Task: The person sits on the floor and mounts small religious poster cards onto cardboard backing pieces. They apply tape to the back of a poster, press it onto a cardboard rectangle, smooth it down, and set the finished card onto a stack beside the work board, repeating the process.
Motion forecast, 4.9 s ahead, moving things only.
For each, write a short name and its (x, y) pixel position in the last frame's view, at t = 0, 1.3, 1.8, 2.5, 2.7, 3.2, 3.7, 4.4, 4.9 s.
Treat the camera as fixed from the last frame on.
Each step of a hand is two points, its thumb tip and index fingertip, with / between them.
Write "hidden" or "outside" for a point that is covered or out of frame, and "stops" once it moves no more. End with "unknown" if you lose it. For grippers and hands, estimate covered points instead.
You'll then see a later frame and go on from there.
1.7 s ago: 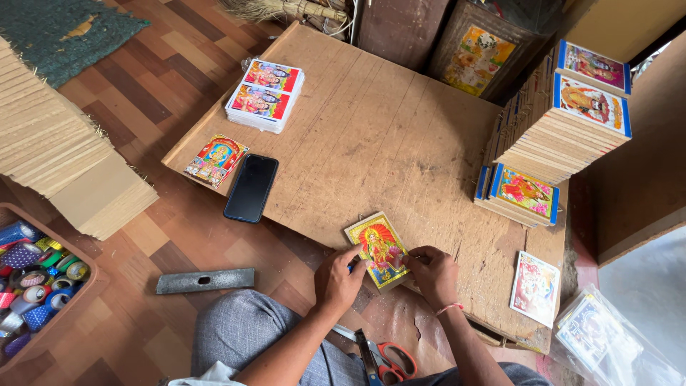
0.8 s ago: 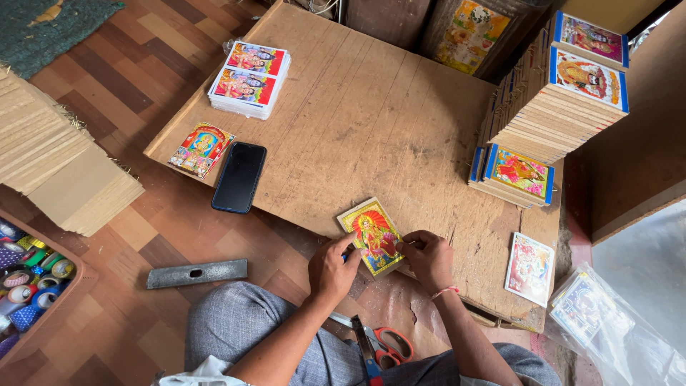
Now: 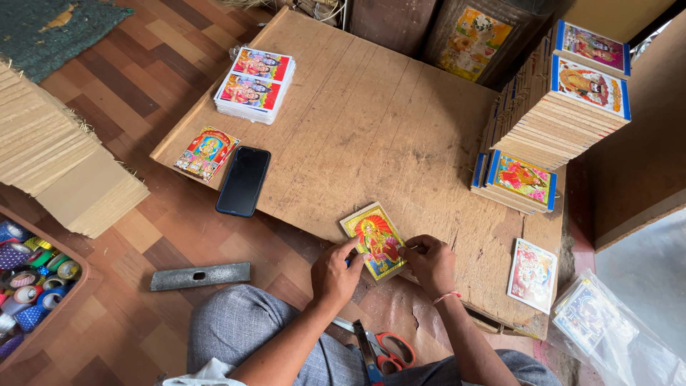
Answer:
small blue tape roll: (349, 259) (349, 260) hidden hidden hidden hidden hidden (347, 282) (361, 317)
left hand: (364, 254)/(355, 237) (362, 255)/(355, 238) (366, 255)/(356, 238) (363, 257)/(354, 239) (365, 257)/(355, 240) (364, 257)/(355, 241) (366, 255)/(351, 237) (349, 265)/(350, 256) (368, 329)/(365, 283)
right hand: (402, 250)/(405, 247) (402, 249)/(404, 246) (405, 250)/(410, 246) (412, 258)/(411, 253) (412, 257)/(412, 254) (408, 258)/(411, 255) (421, 254)/(419, 249) (438, 253)/(430, 263) (407, 309)/(398, 314)

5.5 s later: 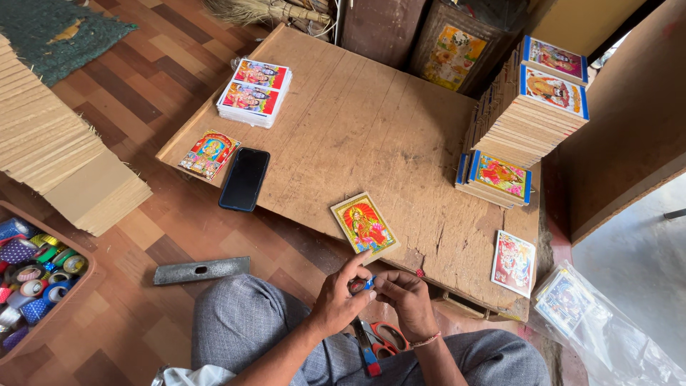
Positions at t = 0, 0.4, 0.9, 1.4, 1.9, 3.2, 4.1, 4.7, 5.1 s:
small blue tape roll: (361, 285) (361, 279) (344, 260) (343, 255) (343, 256) hidden hidden hidden hidden
red and blue utility knife: (366, 346) (366, 346) (366, 346) (366, 346) (366, 346) (366, 346) (358, 325) (383, 302) (370, 281)
left hand: (371, 293)/(368, 250) (372, 281)/(356, 284) (359, 256)/(345, 269) (358, 253)/(354, 257) (358, 254)/(353, 258) (358, 255)/(359, 260) (354, 254)/(344, 240) (344, 250)/(349, 231) (343, 250)/(348, 231)
right hand: (382, 279)/(377, 282) (379, 272)/(377, 272) (398, 238)/(399, 239) (397, 238)/(398, 237) (396, 239)/(400, 235) (368, 251)/(395, 239) (345, 330)/(352, 311) (370, 298)/(372, 292) (364, 289)/(362, 264)

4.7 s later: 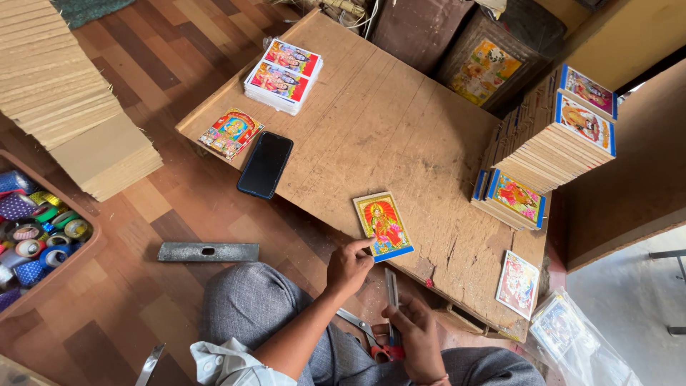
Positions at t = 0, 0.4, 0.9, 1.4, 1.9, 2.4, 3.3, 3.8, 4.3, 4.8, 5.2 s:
small blue tape roll: hidden hidden hidden hidden hidden hidden (384, 268) (388, 274) (377, 265) (372, 256) (371, 254)
red and blue utility knife: (393, 311) (387, 289) (384, 289) (368, 349) stops
left hand: (368, 256)/(374, 237) (366, 256)/(373, 236) (366, 256)/(374, 237) (364, 255)/(375, 240) (368, 250)/(376, 239) (365, 228)/(352, 217) (389, 275)/(390, 242) (392, 284)/(399, 242) (393, 264)/(376, 275) (386, 252)/(371, 265) (386, 253)/(377, 254)
right hand: (390, 307)/(390, 301) (387, 299)/(387, 273) (385, 304)/(385, 279) (389, 289)/(395, 282) (373, 258)/(401, 246) (413, 265)/(423, 254) (419, 268)/(413, 262) (404, 275)/(398, 275) (418, 254)/(417, 251) (419, 241)/(419, 240) (418, 241)/(418, 240)

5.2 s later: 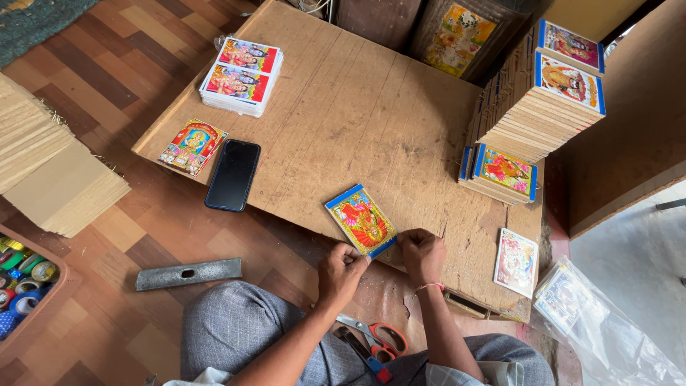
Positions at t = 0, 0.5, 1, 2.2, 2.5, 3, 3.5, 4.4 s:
red and blue utility knife: (364, 355) (364, 355) (364, 355) (364, 355) (364, 355) (364, 355) (364, 355) (397, 297)
left hand: (367, 257)/(358, 258) (368, 257)/(359, 258) (366, 259)/(360, 260) (365, 260)/(362, 266) (365, 259)/(363, 264) (361, 258)/(361, 263) (359, 257)/(355, 239) (354, 257)/(355, 237)
right hand: (402, 237)/(402, 236) (403, 237)/(407, 233) (401, 237)/(402, 233) (384, 248)/(401, 235) (389, 238)/(399, 235) (375, 299)/(380, 295) (393, 323)/(394, 313) (396, 305)/(393, 295)

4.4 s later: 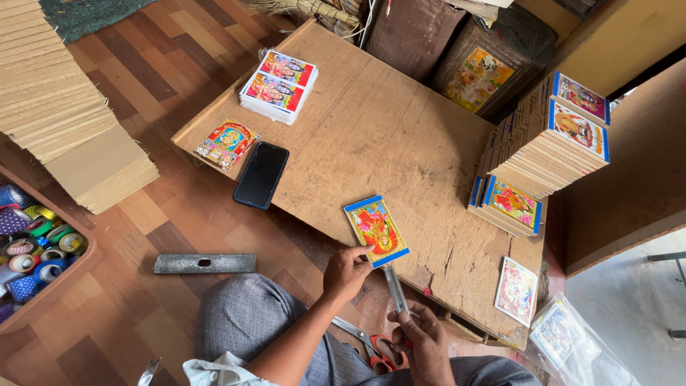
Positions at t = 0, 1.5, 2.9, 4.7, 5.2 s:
yellow goddess poster card on cardboard backing: (376, 231) (375, 231) (446, 247) hidden hidden
small blue tape roll: hidden hidden (365, 273) hidden (117, 204)
red and blue utility knife: (401, 309) (349, 343) hidden hidden hidden
plain cardboard rectangle: (94, 161) (94, 161) (94, 161) (82, 157) (110, 157)
left hand: (368, 264)/(371, 245) (365, 256)/(373, 246) (381, 251)/(383, 267) (95, 174)/(31, 174) (101, 161)/(104, 179)
right hand: (404, 313)/(401, 304) (364, 340)/(368, 336) (476, 249)/(471, 245) unknown

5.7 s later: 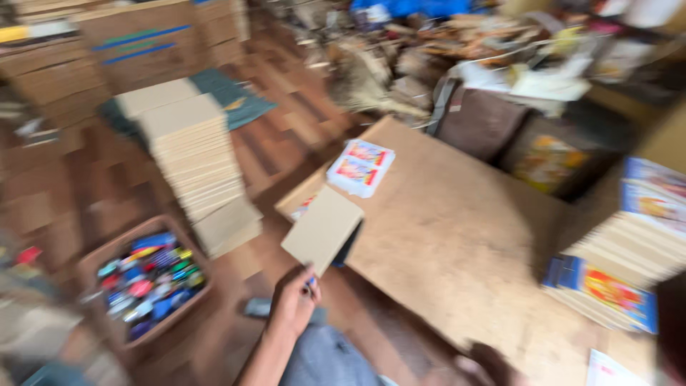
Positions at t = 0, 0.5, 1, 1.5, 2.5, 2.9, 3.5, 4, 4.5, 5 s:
small blue tape roll: (310, 287) hidden hidden hidden (420, 369) (426, 367) (436, 364) hidden hidden hidden
plain cardboard rectangle: (323, 229) (470, 338) (460, 312) (455, 318) (477, 325) stops
red deity poster card with white border: (611, 372) (611, 372) (611, 372) (611, 372) outside outside (490, 346) (482, 320) stops
left hand: (312, 262)/(310, 266) (426, 350)/(422, 352) (423, 342)/(421, 340) (422, 346)/(421, 347) (434, 351)/(432, 354) (434, 347)/(431, 344) (450, 350)/(446, 358) (435, 306)/(431, 307) (440, 309)/(434, 310) (439, 312)/(432, 311)

